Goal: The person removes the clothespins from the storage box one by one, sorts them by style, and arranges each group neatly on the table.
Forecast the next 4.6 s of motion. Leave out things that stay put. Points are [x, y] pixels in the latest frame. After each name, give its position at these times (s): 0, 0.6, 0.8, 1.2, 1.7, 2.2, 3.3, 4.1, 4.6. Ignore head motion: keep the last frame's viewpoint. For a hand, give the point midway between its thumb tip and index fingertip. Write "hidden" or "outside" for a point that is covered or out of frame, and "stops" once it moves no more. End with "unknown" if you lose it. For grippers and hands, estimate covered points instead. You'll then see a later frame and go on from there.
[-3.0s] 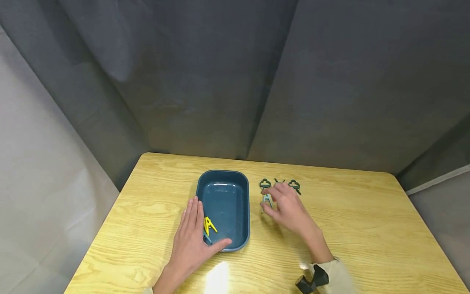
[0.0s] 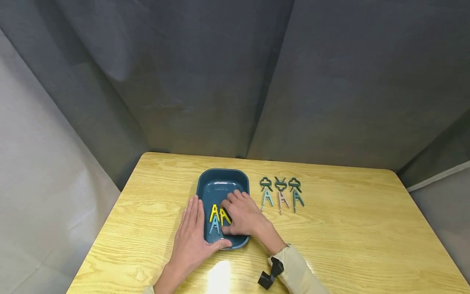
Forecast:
yellow clothespin: [224, 216] [228, 219] [235, 219] [246, 218] [264, 211] [270, 212] hidden [268, 213] [268, 213]
right hand: [229, 216] [232, 218] [239, 218] [251, 218] [269, 210] [275, 211] [242, 207] [219, 211] [221, 212]

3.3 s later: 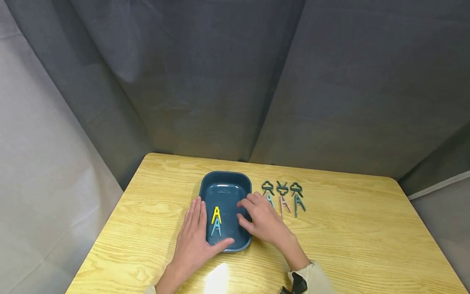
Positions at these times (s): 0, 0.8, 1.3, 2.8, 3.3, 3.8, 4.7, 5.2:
yellow clothespin: [217, 215] [217, 215] [214, 217] [219, 213] [217, 213] [217, 216] [221, 222] [238, 221]
right hand: [245, 210] [221, 213] [222, 214] [228, 209] [224, 214] [223, 214] [225, 222] [243, 221]

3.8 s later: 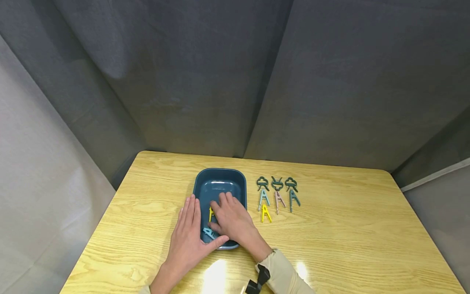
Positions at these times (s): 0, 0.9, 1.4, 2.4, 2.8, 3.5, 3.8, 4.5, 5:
yellow clothespin: [211, 214] [216, 220] [233, 219] [266, 217] [281, 214] [282, 215] [281, 214] [281, 213] hidden
right hand: [218, 212] [220, 219] [238, 218] [270, 216] [284, 211] [286, 214] [284, 213] [282, 211] [263, 210]

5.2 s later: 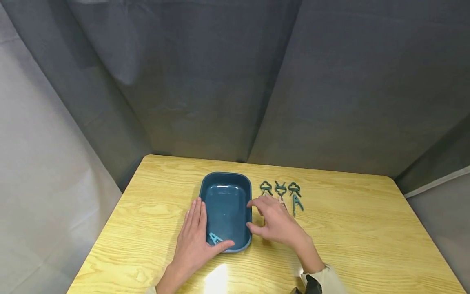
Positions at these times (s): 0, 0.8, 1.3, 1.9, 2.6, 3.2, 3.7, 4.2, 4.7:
light blue clothespin: [215, 238] [214, 237] [214, 232] [217, 223] [217, 226] [215, 227] [217, 231] [217, 232] [221, 227]
right hand: [254, 214] [221, 234] [224, 227] [225, 221] [222, 222] [219, 223] [220, 228] [222, 230] [225, 227]

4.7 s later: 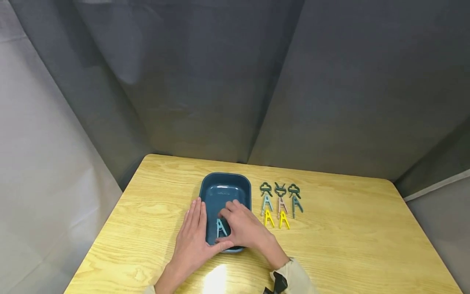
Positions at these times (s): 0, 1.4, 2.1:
light blue clothespin: [220, 227] [277, 220] [298, 217]
right hand: [224, 228] [280, 219] [299, 215]

